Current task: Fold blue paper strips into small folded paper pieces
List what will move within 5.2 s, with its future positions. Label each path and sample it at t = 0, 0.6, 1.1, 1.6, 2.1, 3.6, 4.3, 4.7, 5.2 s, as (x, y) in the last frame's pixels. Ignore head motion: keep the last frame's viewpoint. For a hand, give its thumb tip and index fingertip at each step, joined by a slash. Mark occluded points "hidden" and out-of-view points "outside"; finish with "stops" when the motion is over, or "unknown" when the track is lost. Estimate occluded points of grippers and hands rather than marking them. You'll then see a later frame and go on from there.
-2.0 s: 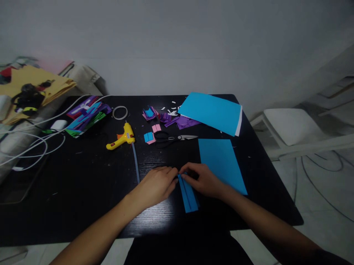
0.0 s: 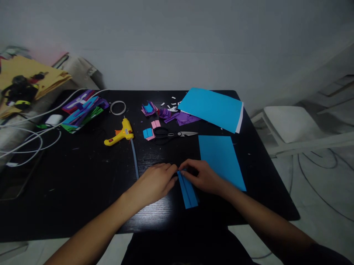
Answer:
folded blue paper strip: (188, 190) (187, 190) (188, 190) (188, 190) (188, 190) (190, 182) (188, 180) (189, 187) (190, 185)
right hand: (181, 172)/(179, 172) (181, 172)/(178, 172) (181, 173)/(178, 172) (182, 172)/(178, 171) (182, 172)/(179, 171) (181, 167)/(181, 164) (181, 168)/(182, 170) stops

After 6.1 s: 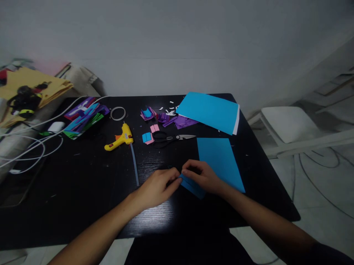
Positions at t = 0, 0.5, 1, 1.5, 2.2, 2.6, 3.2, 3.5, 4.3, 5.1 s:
folded blue paper strip: (192, 186) (191, 192) (186, 194) (178, 193) (175, 194) (174, 195) (174, 198) stops
right hand: (182, 171)/(182, 175) (183, 172)/(179, 170) (183, 176)/(181, 173) (183, 179)/(180, 175) stops

